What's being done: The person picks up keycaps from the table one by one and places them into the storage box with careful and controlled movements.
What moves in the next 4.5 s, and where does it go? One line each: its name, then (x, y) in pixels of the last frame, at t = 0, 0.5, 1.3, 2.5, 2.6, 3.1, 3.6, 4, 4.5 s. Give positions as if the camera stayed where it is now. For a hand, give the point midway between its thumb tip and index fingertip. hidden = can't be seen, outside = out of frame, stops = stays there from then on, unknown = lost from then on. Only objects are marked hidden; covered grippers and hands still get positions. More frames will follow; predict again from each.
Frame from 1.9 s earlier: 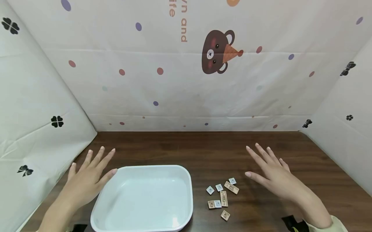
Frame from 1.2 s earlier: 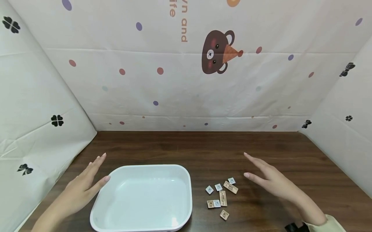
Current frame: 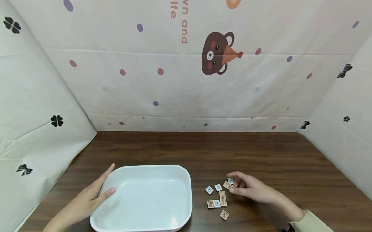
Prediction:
long tan keycap: (229, 186) (228, 188) (229, 190) (215, 186) (212, 185) (196, 183) (177, 182) (164, 185) (158, 198)
right hand: (231, 184) (228, 188) (232, 188) (220, 189) (217, 188) (200, 186) (181, 185) (168, 188) (164, 198)

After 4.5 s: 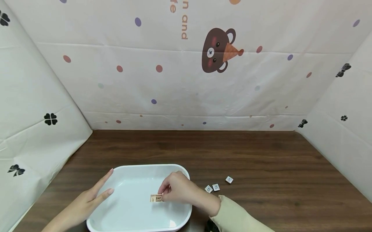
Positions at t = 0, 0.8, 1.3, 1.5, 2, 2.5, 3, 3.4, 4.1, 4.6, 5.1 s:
long tan keycap: (157, 198) (165, 215) stops
right hand: (163, 198) (161, 201) (162, 202) (163, 201) (171, 197) (185, 184) (196, 176) (206, 170) (216, 169) (221, 173) (215, 184)

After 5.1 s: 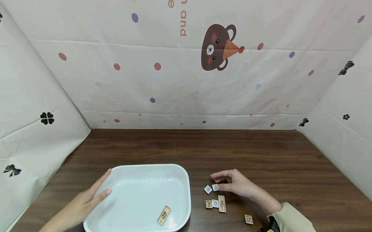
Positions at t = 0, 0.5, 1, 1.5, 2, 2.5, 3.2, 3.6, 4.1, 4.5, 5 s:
small white keycap: (216, 188) (215, 188) (215, 187) (213, 188) (208, 183) (200, 178) (194, 178) (186, 181) (176, 185) (167, 187) (158, 190)
right hand: (215, 184) (215, 188) (214, 189) (213, 188) (208, 183) (199, 177) (193, 179) (184, 182) (175, 185) (166, 189) (156, 193)

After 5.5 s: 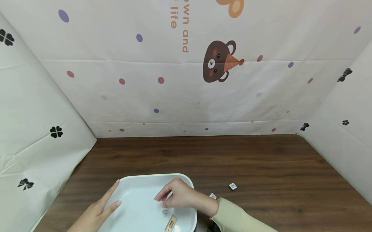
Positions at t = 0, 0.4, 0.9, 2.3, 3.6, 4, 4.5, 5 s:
right hand: (159, 206) (161, 204) (165, 210) (187, 213) (207, 189) (210, 191) (210, 198) (211, 199)

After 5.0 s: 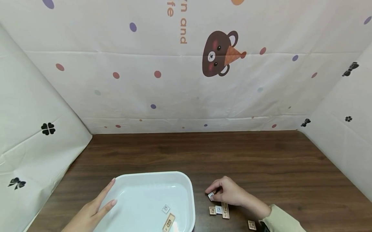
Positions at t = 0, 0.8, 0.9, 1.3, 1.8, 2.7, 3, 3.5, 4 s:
small white keycap: (212, 196) (208, 192) (208, 192) (203, 194) (194, 194) (176, 198) (172, 201) (164, 206) (161, 223)
right hand: (210, 199) (206, 193) (206, 193) (202, 194) (192, 194) (173, 200) (169, 202) (161, 208) (160, 211)

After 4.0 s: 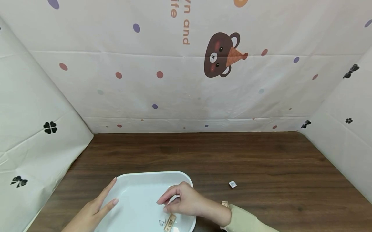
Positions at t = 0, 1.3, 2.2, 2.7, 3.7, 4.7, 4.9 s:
right hand: (161, 211) (167, 219) (181, 216) (191, 210) (212, 197) (220, 201) (221, 206)

